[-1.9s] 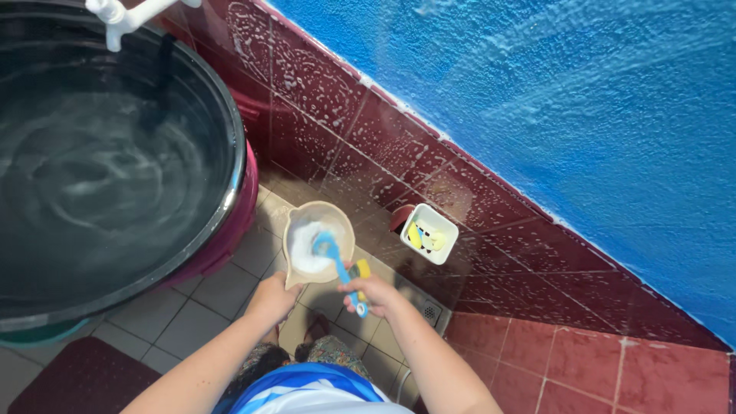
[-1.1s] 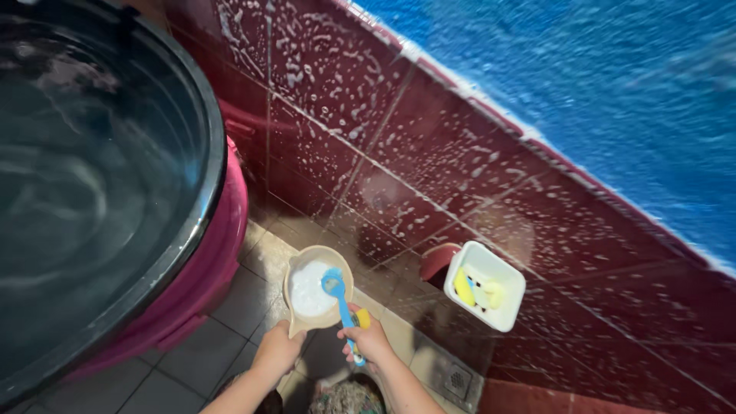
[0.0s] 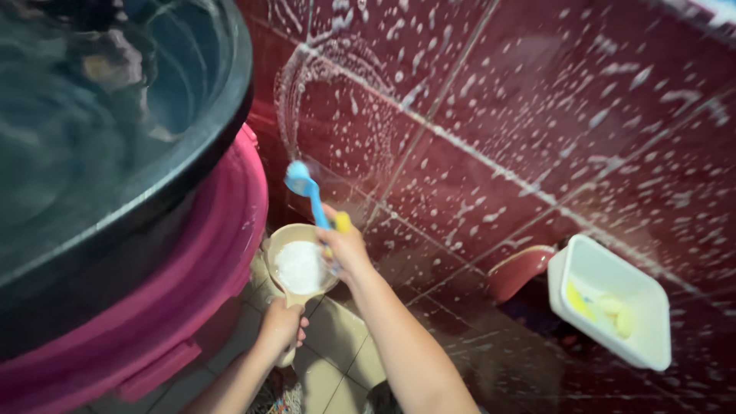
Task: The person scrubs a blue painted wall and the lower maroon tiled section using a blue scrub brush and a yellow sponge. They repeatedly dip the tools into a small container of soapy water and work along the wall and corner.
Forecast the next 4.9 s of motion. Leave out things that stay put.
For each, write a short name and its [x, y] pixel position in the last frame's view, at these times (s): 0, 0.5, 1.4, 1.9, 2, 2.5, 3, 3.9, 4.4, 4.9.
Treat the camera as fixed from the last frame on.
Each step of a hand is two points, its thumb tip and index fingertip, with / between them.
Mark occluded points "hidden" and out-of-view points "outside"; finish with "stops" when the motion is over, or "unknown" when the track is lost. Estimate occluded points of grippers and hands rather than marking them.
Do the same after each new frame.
beige plastic water dipper: [300, 263] [298, 270] [306, 282] [316, 295] [317, 294] [309, 303] [313, 299] [308, 307] [305, 310] [310, 316]
blue scrub brush: [314, 200] [320, 245] [302, 196] [345, 255] [328, 226] [364, 281] [355, 290] [308, 246] [303, 248] [384, 303]
yellow sponge: [342, 222] [340, 253] [332, 211] [387, 266] [369, 239] [398, 289] [382, 291] [336, 249] [331, 255] [411, 306]
left hand: [301, 310]/[299, 311] [298, 309]/[298, 312] [302, 319]/[306, 325] [309, 327]/[314, 331] [312, 328]/[315, 332] [305, 334]/[311, 336] [308, 333]/[314, 335] [308, 344]/[312, 343] [306, 345]/[311, 349] [306, 350]/[309, 353]
right hand: [315, 228]/[319, 197] [319, 263]/[318, 237] [312, 223]/[316, 198] [365, 274]/[365, 250] [347, 250]/[350, 225] [380, 297]/[379, 279] [367, 298]/[366, 285] [323, 262]/[323, 251] [319, 270]/[320, 260] [396, 318]/[398, 309]

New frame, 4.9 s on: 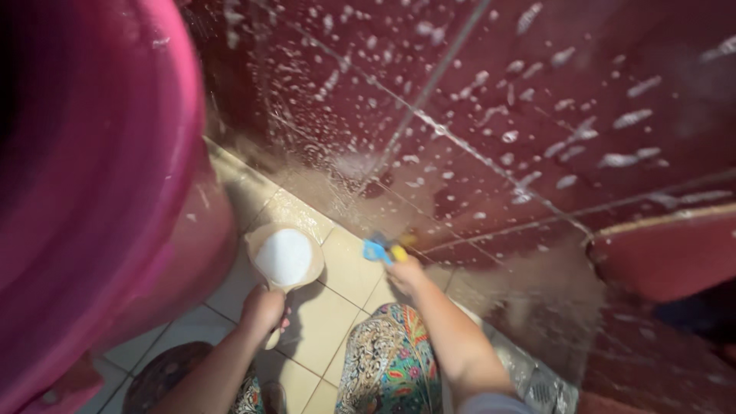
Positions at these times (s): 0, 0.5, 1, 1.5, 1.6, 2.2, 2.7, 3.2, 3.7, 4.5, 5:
beige plastic water dipper: [285, 258] [272, 255] [330, 290] [367, 315] [372, 319] [378, 311] [392, 294] [387, 298] [413, 346] [411, 331] [415, 324]
blue scrub brush: [381, 254] [326, 253] [420, 332] [415, 345] [380, 340] stops
yellow sponge: [398, 253] [347, 254] [431, 348] [434, 364] [447, 339] [396, 295] [413, 243] hidden hidden [489, 277] [535, 327]
left hand: [278, 296]/[282, 299] [262, 294]/[264, 298] [306, 313]/[302, 321] [341, 337]/[335, 336] [345, 345]/[338, 344] [348, 342]/[339, 343] [354, 320]/[346, 321] [351, 322]/[343, 312] [373, 351]/[373, 341] [386, 355]/[379, 345] [372, 344]/[363, 334]
right hand: [381, 264]/[383, 255] [335, 265]/[336, 261] [412, 340]/[411, 342] [423, 356]/[430, 355] [434, 336]/[452, 330] [389, 316]/[388, 288] [423, 261]/[405, 230] [370, 212]/[357, 178] [557, 304]/[547, 297] [471, 268]/[520, 290] [496, 333]/[534, 334]

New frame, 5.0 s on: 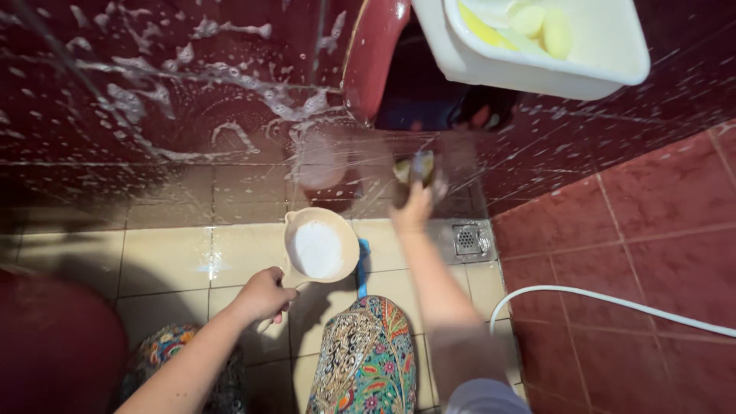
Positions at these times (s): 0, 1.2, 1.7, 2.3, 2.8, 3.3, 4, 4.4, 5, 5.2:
beige plastic water dipper: [320, 247] [287, 245] [251, 254] [252, 266] [307, 259] [357, 240] [337, 254] [336, 252] [311, 276] [308, 280]
yellow sponge: [413, 169] [252, 114] [222, 124] [189, 193] [385, 109] outside [386, 166] [487, 172] [427, 245] [408, 268]
left hand: [293, 293]/[283, 291] [252, 306]/[246, 300] [218, 314]/[210, 310] [219, 325]/[211, 320] [274, 311]/[264, 307] [317, 289]/[306, 282] [318, 298]/[309, 299] [317, 299]/[305, 301] [297, 325]/[288, 328] [295, 326]/[286, 330]
right hand: [392, 198]/[415, 176] [261, 124]/[242, 93] [231, 136]/[185, 125] [225, 204]/[175, 190] [421, 145]/[447, 135] [610, 13]/outside [431, 165]/[447, 162] [506, 160]/[492, 157] [368, 320]/[378, 303] [370, 324]/[381, 305]

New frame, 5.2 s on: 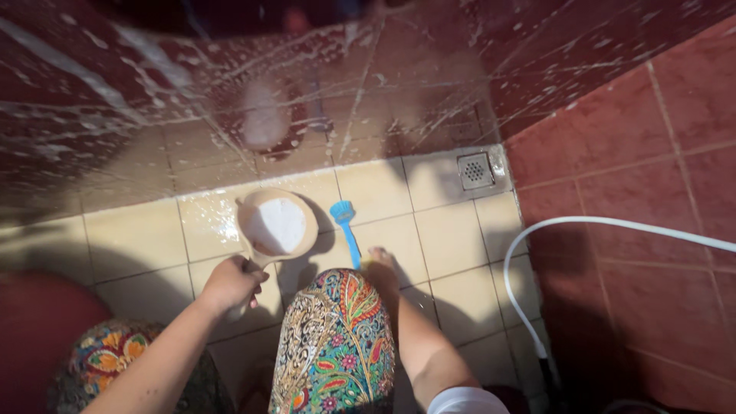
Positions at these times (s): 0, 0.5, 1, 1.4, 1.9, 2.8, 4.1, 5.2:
beige plastic water dipper: [277, 225] [271, 231] [277, 217] [249, 228] [249, 229] [306, 234] hidden hidden
blue scrub brush: [350, 236] [328, 242] [333, 264] [298, 198] [300, 197] [321, 345] hidden hidden
yellow sponge: [391, 208] [349, 265] hidden hidden hidden [336, 259] hidden hidden
left hand: [265, 273]/[257, 278] [254, 284]/[245, 281] [264, 274]/[253, 271] [240, 280]/[230, 277] [240, 283]/[230, 282] [265, 309]/[255, 296] unknown
right hand: [357, 267]/[368, 248] [351, 267]/[349, 242] [361, 283]/[353, 268] [335, 214]/[334, 212] [335, 219]/[336, 213] [345, 280]/[335, 264] unknown

